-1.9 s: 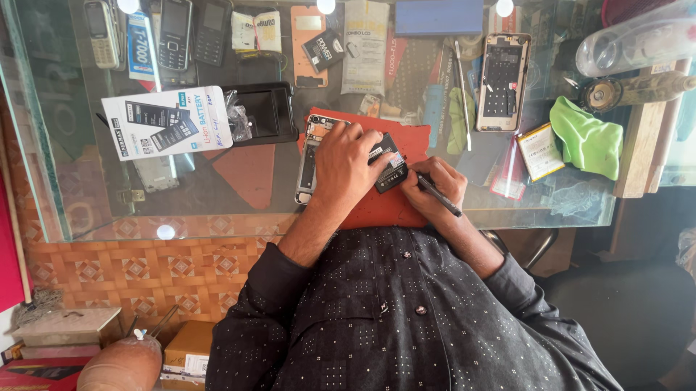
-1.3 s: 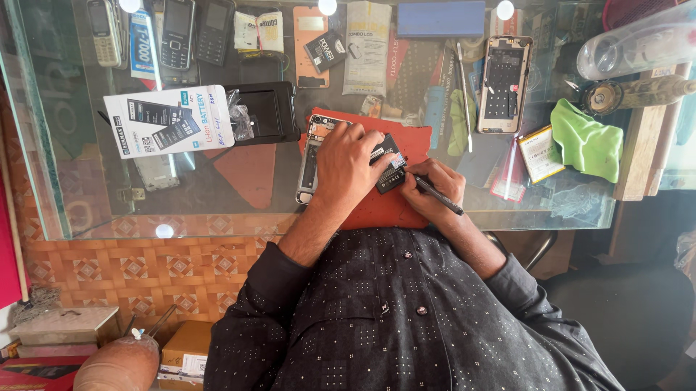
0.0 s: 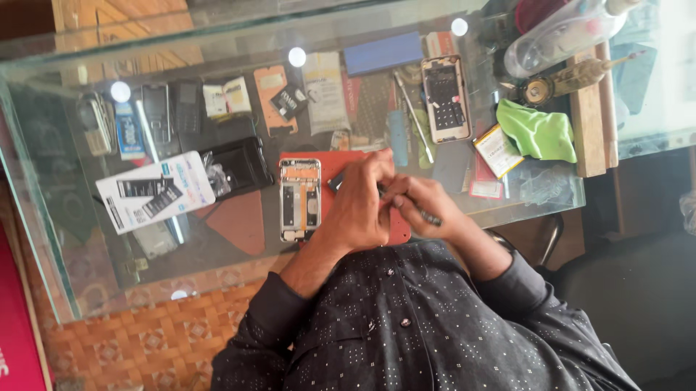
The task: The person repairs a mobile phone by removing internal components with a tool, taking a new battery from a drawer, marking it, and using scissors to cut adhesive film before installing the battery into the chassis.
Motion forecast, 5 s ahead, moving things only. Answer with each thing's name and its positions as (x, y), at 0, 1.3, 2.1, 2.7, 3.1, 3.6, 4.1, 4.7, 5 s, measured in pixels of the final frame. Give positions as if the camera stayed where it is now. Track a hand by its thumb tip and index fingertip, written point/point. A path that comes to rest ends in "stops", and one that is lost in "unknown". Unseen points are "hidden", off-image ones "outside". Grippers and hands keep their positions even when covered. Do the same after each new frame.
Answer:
black phone battery: (341, 180) (365, 189) (363, 175) stops
red plastic packet: (486, 179) (486, 179) (486, 179) (506, 172) (521, 167) hidden hidden (522, 170) (522, 170)
gold keypad phone cover: hidden hidden hidden hidden hidden (465, 174) (465, 174) (462, 171) (451, 178)
gray-blue phone back panel: (451, 166) (451, 166) (451, 166) (451, 166) (451, 166) (451, 166) (451, 166) (423, 158) (408, 153)
left hand: (391, 204)/(388, 158) (384, 211)/(363, 174) (428, 227)/(421, 199) (427, 220)/(419, 195) (428, 220)/(417, 195) (425, 219)/(416, 196) stops
right hand: (400, 201)/(392, 191) (655, 17)/(650, 14) (484, 195)/(512, 179) (505, 167)/(509, 168) (484, 166)/(488, 155) (501, 165)/(508, 160) (472, 163)/(477, 153) (410, 174)/(432, 145) (411, 180)/(428, 152)

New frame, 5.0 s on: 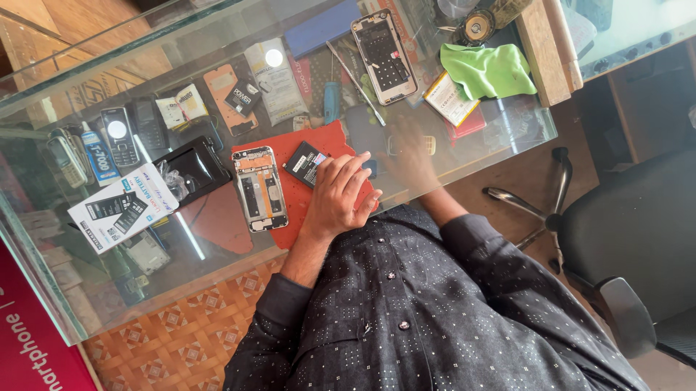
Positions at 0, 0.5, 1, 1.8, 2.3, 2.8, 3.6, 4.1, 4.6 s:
black phone battery: (307, 164) (307, 164) (307, 164) (307, 164) (307, 164) (307, 164) (308, 174) (321, 164) (321, 164)
open phone chassis: (260, 189) (260, 189) (260, 189) (260, 189) (260, 189) (259, 177) (289, 194) (292, 194) (296, 192)
thin metal tweezers: (356, 84) (356, 84) (356, 84) (356, 84) (356, 84) (356, 84) (356, 84) (356, 92) (380, 82)
red plastic packet: (469, 123) (441, 124) (417, 124) (434, 124) (444, 124) stops
gold keypad phone cover: (419, 144) (397, 151) stops
left hand: (379, 192)/(367, 173) (378, 188)/(367, 173) (379, 184)/(368, 171) (377, 186)/(366, 172) (375, 185)/(365, 173) (272, 186)/(265, 181) (276, 196)/(244, 191) (259, 187)/(254, 184) (262, 181)/(255, 169)
right hand: (382, 155)/(391, 124) (440, 133)/(455, 113) (421, 140)/(424, 113) (477, 120)/(479, 102) (439, 135)/(455, 107) (437, 130)/(449, 104) (308, 197)/(316, 154) (358, 125)/(373, 114) (398, 110)/(406, 110)

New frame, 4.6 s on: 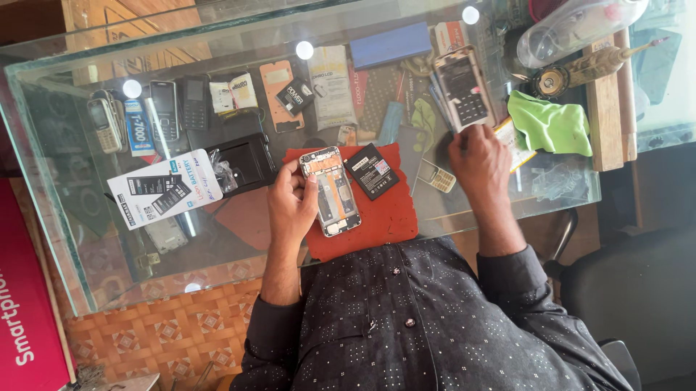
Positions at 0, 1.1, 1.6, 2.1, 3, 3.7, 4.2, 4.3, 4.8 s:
black phone battery: (372, 172) (372, 172) (372, 172) (375, 169) (379, 167) (366, 175) (361, 162) stops
open phone chassis: (331, 191) (330, 187) (332, 183) (331, 183) (331, 182) (320, 180) (318, 174) stops
gold phone back cover: (464, 90) (479, 77) stops
thin metal tweezers: (444, 105) (454, 93) (451, 99) stops
left hand: (313, 176)/(306, 162) (322, 179)/(308, 158) (314, 178)/(309, 161) (314, 179)/(308, 161) (321, 177)/(306, 161) (307, 167)/(293, 165) (412, 204)/(403, 173) (412, 204)/(407, 175) (391, 185)/(392, 174)
right hand: (457, 135)/(465, 137) (455, 134)/(468, 136) (437, 144)/(451, 139) (374, 191)/(390, 154) (374, 192)/(391, 150) (397, 216)/(411, 203) (478, 217)/(483, 200) (460, 206)/(469, 185) (444, 167)/(451, 147)

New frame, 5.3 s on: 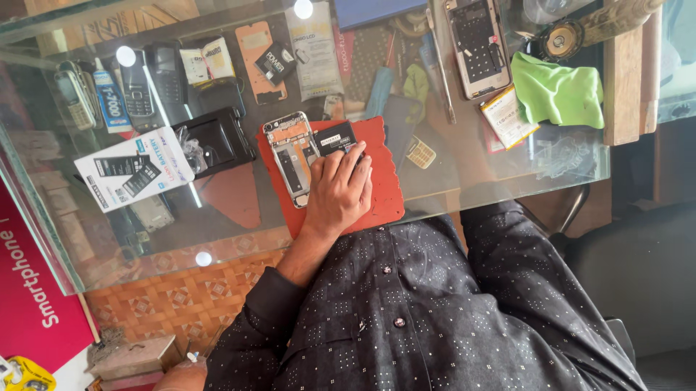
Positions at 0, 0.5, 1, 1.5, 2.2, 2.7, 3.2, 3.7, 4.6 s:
black phone battery: (336, 143) (342, 139) (360, 150) stops
green cloth: (558, 93) (558, 93) (558, 93) (553, 98) (449, 137) (447, 129) (442, 128) (438, 124) (456, 136)
yellow-edged white battery: (508, 117) (508, 117) (508, 117) (491, 99) hidden hidden hidden hidden hidden
red plastic packet: (492, 137) hidden hidden hidden (473, 110) (477, 108) (520, 111) (527, 105) (514, 111)
left hand: (366, 171)/(366, 158) (369, 164)/(369, 154) (475, 165)/(472, 148) (506, 137)/(512, 123) (403, 138)/(409, 130) (479, 188)/(476, 142) (479, 187)/(465, 144) (468, 176)/(461, 151) (481, 195)/(480, 166)
right hand: (430, 102)/(448, 76) (441, 114)/(451, 105) (489, 142)/(503, 128) (481, 143)/(499, 109) (446, 162)/(473, 122) (462, 138)/(474, 111) (516, 131)/(529, 102) (495, 143)/(509, 103) (509, 144)/(508, 139)

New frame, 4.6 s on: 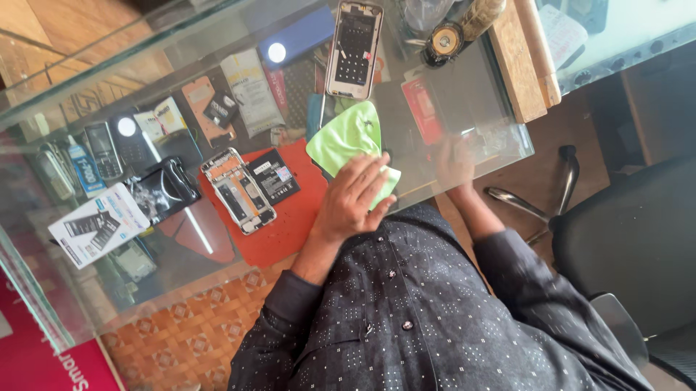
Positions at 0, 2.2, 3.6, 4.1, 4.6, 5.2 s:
black phone battery: (272, 177) (272, 177) (281, 174) (237, 104) stops
green cloth: (350, 147) (294, 160) stops
yellow-green handled scissors: hidden hidden (335, 151) (292, 98) (258, 116) (330, 104)
clear adhesive film: hidden (290, 197) (296, 204) (279, 193) (273, 194) (265, 193)
left hand: (394, 195)/(387, 169) (282, 191)/(270, 174) (283, 191)/(289, 190) (266, 184)/(274, 182) (264, 186)/(272, 182) (249, 184)/(260, 176)
right hand: (445, 142)/(445, 137) outside (336, 156)/(330, 165) (292, 111)/(288, 101) (268, 127)/(259, 99) (322, 106)/(316, 113)

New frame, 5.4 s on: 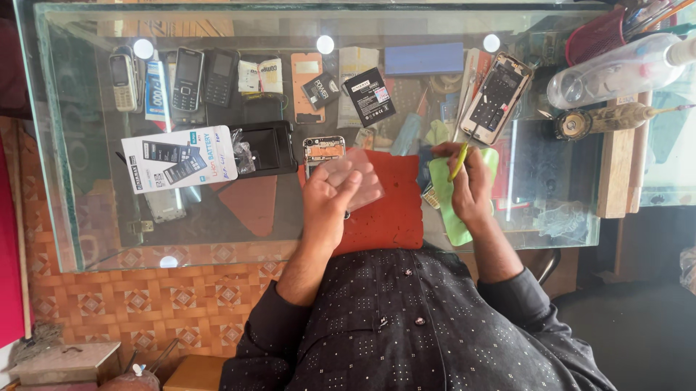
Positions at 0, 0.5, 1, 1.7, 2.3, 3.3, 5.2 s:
yellow-green handled scissors: (461, 155) (407, 219) (408, 211) (403, 211) (402, 210) (406, 204) hidden
clear adhesive film: (357, 179) (366, 159) (372, 162) (369, 165) (371, 159) (381, 178) hidden
left hand: (355, 174)/(351, 163) (380, 161)/(361, 135) (387, 167)/(371, 140) (381, 167)/(367, 143) (382, 171)/(372, 147) (392, 187)/(386, 163) (409, 197)/(408, 180)
right hand: (456, 157)/(449, 158) (397, 243)/(405, 232) (401, 234)/(404, 228) (397, 231)/(399, 236) (397, 228)/(399, 235) (401, 217)/(387, 217) unknown

